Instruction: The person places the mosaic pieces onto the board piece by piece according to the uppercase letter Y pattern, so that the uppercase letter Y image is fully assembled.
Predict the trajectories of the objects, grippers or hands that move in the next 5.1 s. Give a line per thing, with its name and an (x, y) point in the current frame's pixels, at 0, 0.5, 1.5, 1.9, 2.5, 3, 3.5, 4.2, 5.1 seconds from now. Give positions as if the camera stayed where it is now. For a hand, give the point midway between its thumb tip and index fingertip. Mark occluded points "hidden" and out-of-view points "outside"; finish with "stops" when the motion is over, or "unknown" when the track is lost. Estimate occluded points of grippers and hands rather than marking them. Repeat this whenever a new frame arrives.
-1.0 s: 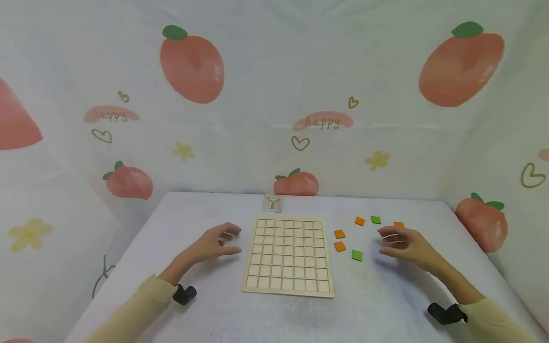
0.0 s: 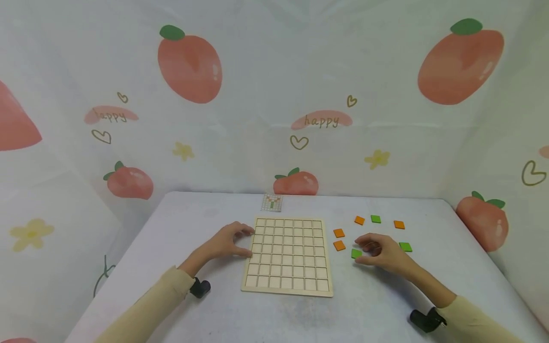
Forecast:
green square mosaic tile: (356, 253) (356, 253) (357, 252) (357, 250) (345, 250) (336, 251) (326, 257) (309, 267) (293, 269)
right hand: (354, 254) (352, 256) (353, 256) (354, 254) (342, 255) (335, 256) (326, 262) (308, 272) (290, 274)

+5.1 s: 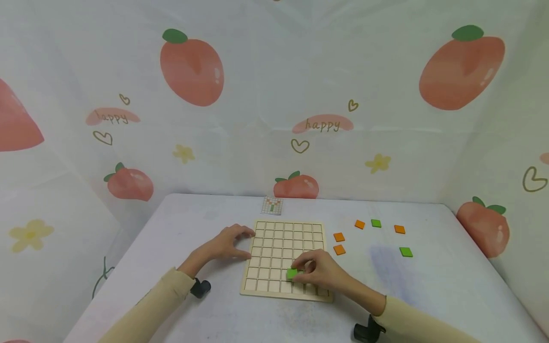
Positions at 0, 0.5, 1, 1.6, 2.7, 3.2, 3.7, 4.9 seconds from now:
right hand: (289, 278) (285, 279) (284, 279) (284, 279) (329, 271) (357, 266) (377, 265) (408, 252)

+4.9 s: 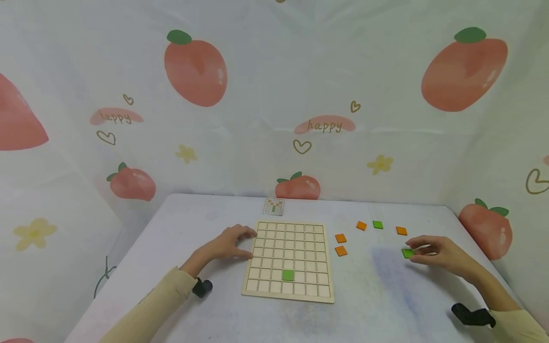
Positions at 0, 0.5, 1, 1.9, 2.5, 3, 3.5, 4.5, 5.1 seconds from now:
green square mosaic tile: (408, 253) (408, 253) (408, 253) (385, 248) (362, 252) (346, 256) (333, 258) (306, 260) (295, 262)
right hand: (411, 253) (405, 255) (406, 260) (385, 252) (361, 257) (345, 260) (332, 262) (302, 265) (290, 267)

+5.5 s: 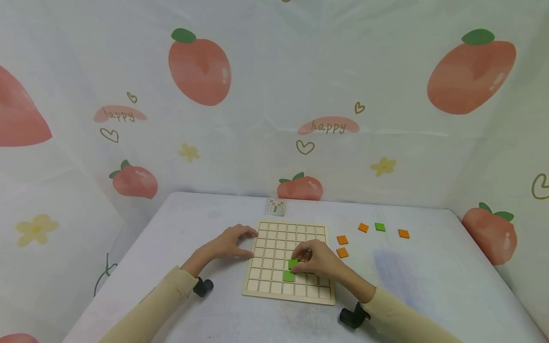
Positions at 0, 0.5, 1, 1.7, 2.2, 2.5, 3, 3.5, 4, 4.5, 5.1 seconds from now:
right hand: (289, 268) (287, 269) (285, 269) (286, 269) (289, 268) (289, 267) (291, 267) (322, 265) (365, 262) (386, 251) (386, 234)

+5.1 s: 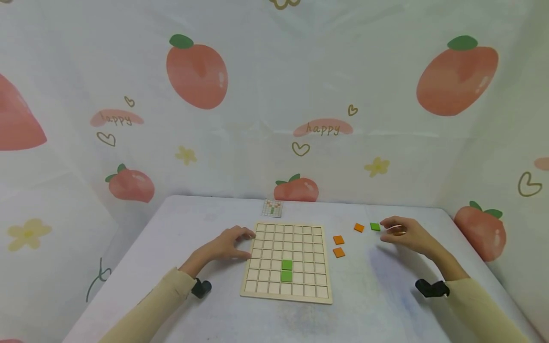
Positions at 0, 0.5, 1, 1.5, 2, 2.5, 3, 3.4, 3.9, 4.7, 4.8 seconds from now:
green square mosaic tile: (375, 227) (375, 227) (376, 225) (375, 226) (375, 225) (370, 221) (355, 224) (341, 231) (326, 242) (300, 251) (297, 251)
right hand: (381, 233) (373, 227) (372, 229) (372, 230) (371, 228) (367, 224) (354, 228) (340, 235) (323, 247) (297, 255) (295, 255)

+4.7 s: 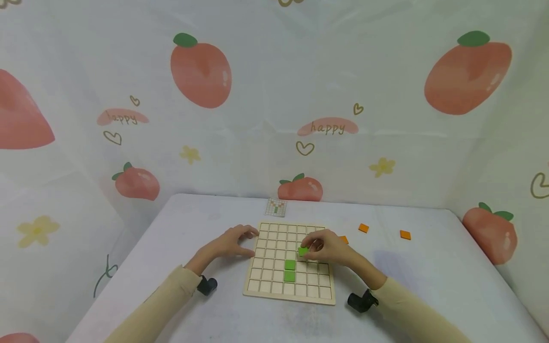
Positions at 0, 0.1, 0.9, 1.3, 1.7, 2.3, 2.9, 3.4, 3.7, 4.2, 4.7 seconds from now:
green square mosaic tile: (303, 252) (300, 251) (294, 252) stops
right hand: (300, 255) (298, 255) (290, 256) (288, 257) (287, 257) (287, 257) (301, 254) (329, 254) (340, 255) stops

